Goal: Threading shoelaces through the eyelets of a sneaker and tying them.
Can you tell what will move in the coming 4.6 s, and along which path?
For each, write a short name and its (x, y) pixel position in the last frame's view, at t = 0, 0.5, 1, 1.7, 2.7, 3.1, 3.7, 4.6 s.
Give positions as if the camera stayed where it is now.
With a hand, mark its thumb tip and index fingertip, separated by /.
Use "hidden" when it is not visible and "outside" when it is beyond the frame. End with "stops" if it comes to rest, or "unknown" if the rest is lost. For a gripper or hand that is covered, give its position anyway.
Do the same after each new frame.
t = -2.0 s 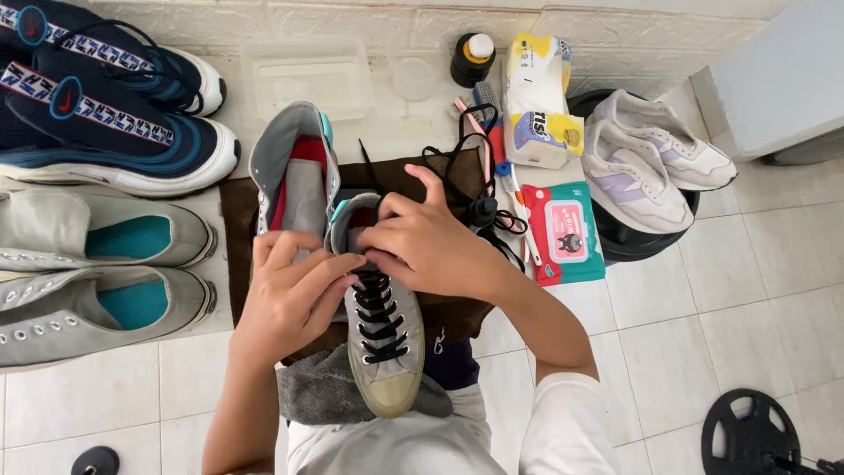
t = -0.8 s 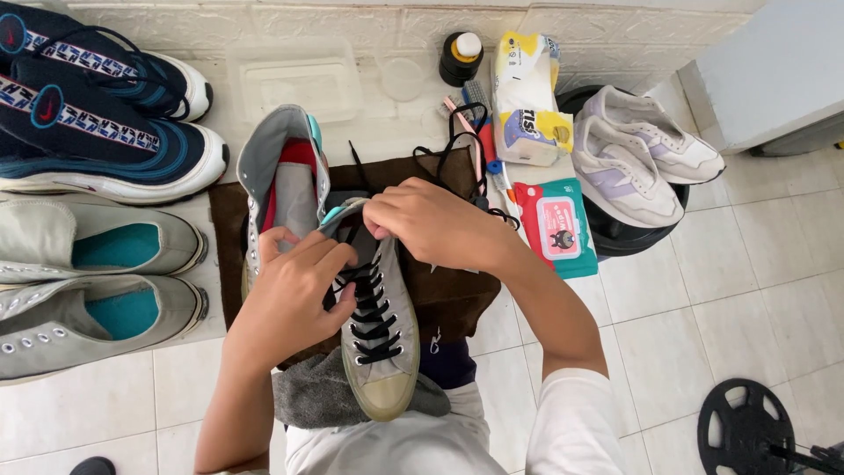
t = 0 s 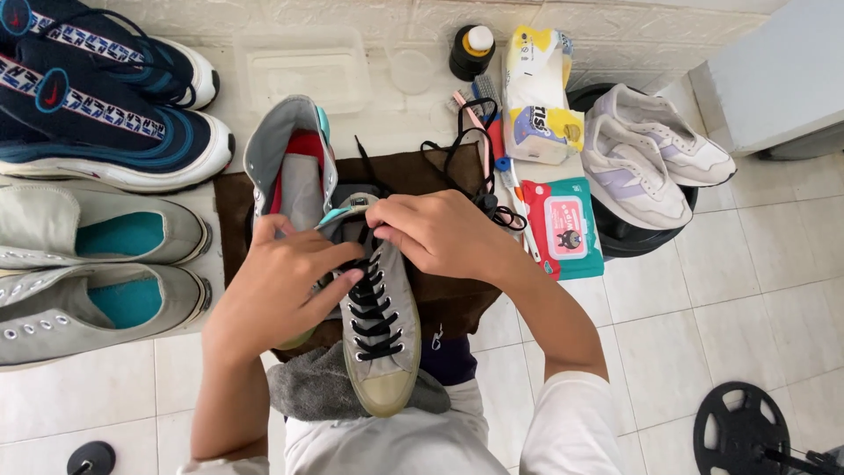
gray high-top sneaker with black laces: (377, 306) (376, 308) (376, 297) (378, 302) (385, 298) (392, 293) (382, 276) (377, 271)
black shoelace: (369, 293) (368, 294) (374, 296) (376, 301) (377, 272) stops
left hand: (352, 275)/(351, 258) (344, 272)/(358, 247) (332, 252)/(313, 238) (367, 343)/(369, 341) (413, 362)/(423, 364) (409, 370)/(414, 365) (382, 363)/(405, 340) (367, 329)/(374, 315)
right hand: (376, 227)/(375, 225) (384, 255)/(375, 247) (402, 281)/(393, 266) (404, 343)/(399, 342) (368, 254)/(366, 247) (385, 239)/(376, 232) (386, 216)/(397, 222) (399, 274)/(394, 272)

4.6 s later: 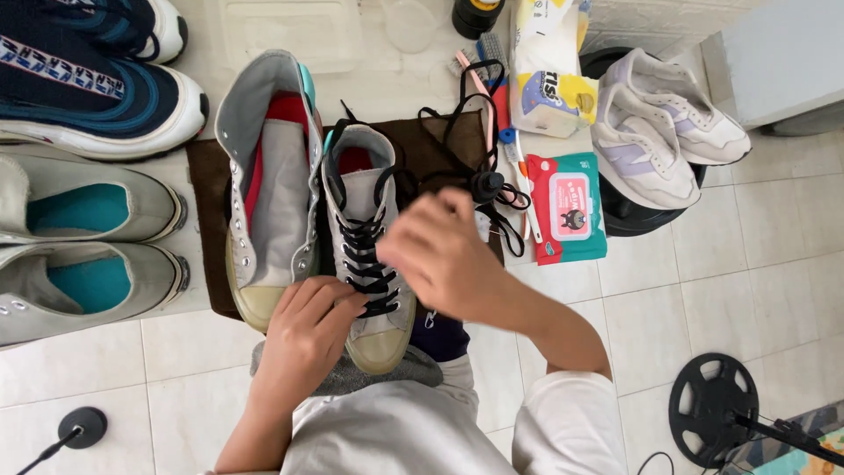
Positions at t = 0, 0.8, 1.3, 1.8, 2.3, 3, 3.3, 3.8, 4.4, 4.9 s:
left hand: (357, 312)/(364, 298) (360, 302)/(361, 290) (357, 299)/(361, 285) (367, 268)/(366, 279) (346, 257)/(350, 262) (349, 245)/(348, 260) (347, 247)/(360, 255) (333, 237)/(350, 248) (336, 235)/(350, 250) (340, 232)/(354, 251)
right hand: (392, 256)/(387, 255) (400, 285)/(395, 286) (395, 282)/(390, 284) (378, 263)/(386, 272) (394, 247)/(396, 261) (393, 235)/(393, 251) (385, 239)/(386, 251) (393, 227)/(388, 245) stops

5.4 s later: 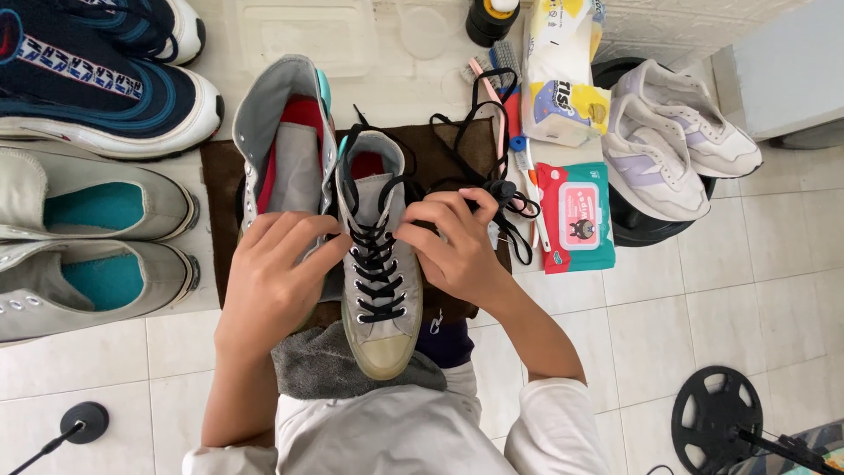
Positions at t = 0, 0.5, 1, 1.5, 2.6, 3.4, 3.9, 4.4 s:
left hand: (322, 230)/(349, 247) (344, 227)/(352, 217) (343, 221)/(352, 202) (357, 241)/(355, 227) (352, 253)/(355, 240) (351, 256)/(358, 250) (359, 250)/(360, 244) (362, 238)/(367, 235)
right hand: (407, 225)/(395, 235) (411, 196)/(408, 201) (396, 208)/(405, 202) (375, 239)/(386, 224) (395, 242)/(380, 231) (386, 243)/(380, 244) (392, 255)/(382, 253) (397, 234)/(390, 242)

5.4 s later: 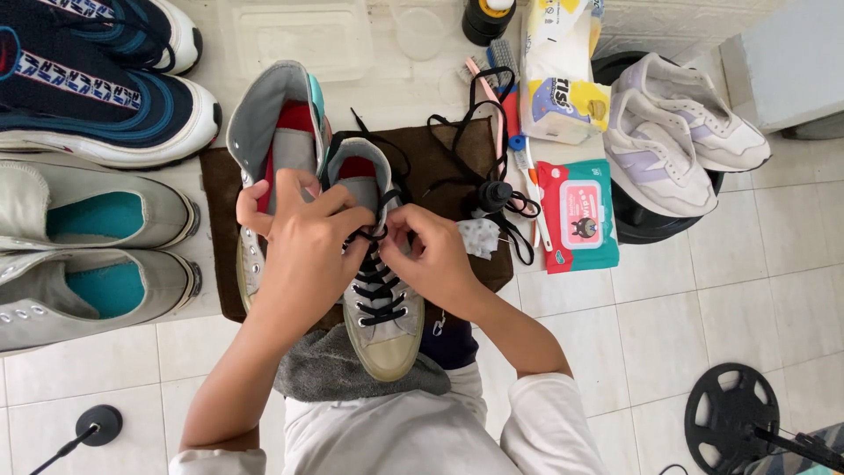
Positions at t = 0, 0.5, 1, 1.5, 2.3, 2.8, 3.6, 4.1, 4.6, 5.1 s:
left hand: (357, 230)/(364, 231) (349, 223)/(359, 221) (340, 227)/(346, 225) (329, 266)/(333, 238) (349, 267)/(343, 224) (326, 230)/(335, 237) (319, 229)/(332, 241) (320, 244)/(321, 240) (323, 236)/(320, 206) (338, 231)/(336, 207)
right hand: (384, 240)/(386, 234) (380, 228)/(378, 246) (402, 201)/(367, 210) (382, 219)/(392, 221) (386, 230)/(389, 212) (392, 234)/(379, 216) (370, 223)/(373, 218) (362, 207)/(337, 189) (357, 205)/(357, 209) (355, 236)/(365, 195)

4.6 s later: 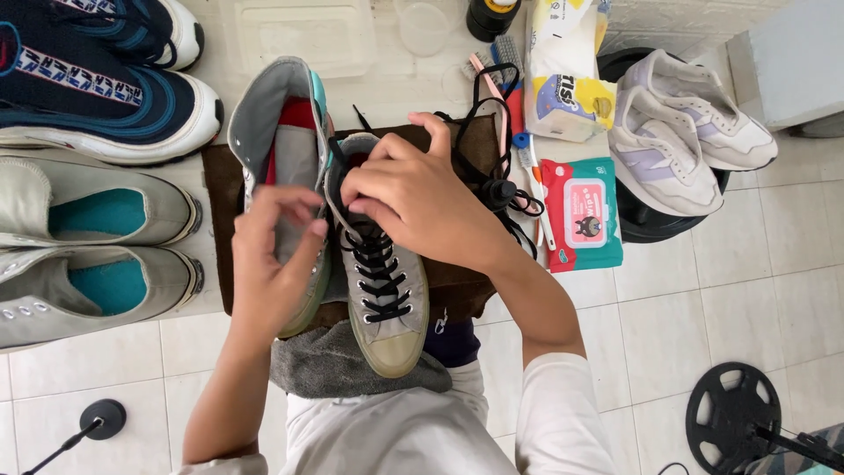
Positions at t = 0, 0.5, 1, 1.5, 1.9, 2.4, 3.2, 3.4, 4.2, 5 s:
left hand: (322, 234)/(320, 204) (337, 229)/(336, 205) (349, 217)/(342, 198) (339, 249)/(336, 244) (346, 254)/(340, 247) (345, 254)/(343, 248) (348, 244)/(346, 243) (343, 237)/(340, 238) (374, 235)/(380, 235) (357, 253)/(359, 226)
right hand: (357, 203)/(356, 208) (354, 235)/(365, 193) (385, 226)/(388, 217) (371, 223)/(367, 215) (362, 230)/(360, 223) (364, 231)/(362, 228) (368, 228)/(361, 224) (365, 222)/(368, 217) (392, 225)/(399, 221) (385, 228)/(400, 231)

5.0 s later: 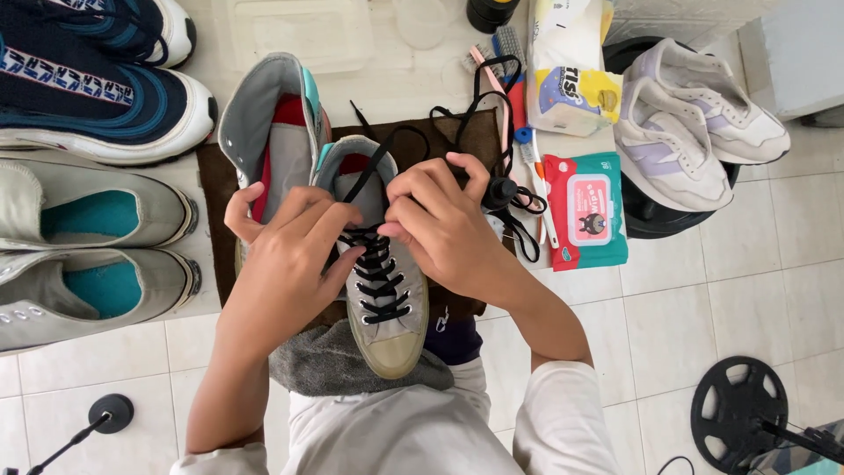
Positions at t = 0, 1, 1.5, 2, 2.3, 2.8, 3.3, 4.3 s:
left hand: (355, 251)/(356, 223) (360, 245)/(357, 249) (374, 210)/(375, 194) (376, 212)/(377, 205) (360, 203)/(373, 197) (320, 165)/(328, 167) (340, 232)/(353, 223) (347, 240)/(339, 248)
right hand: (382, 225)/(397, 228) (388, 258)/(407, 247) (405, 237)/(403, 225) (414, 245)/(403, 253) (387, 245)/(400, 236) (408, 234)/(374, 202) (393, 229)/(381, 209) (355, 217)/(365, 225)

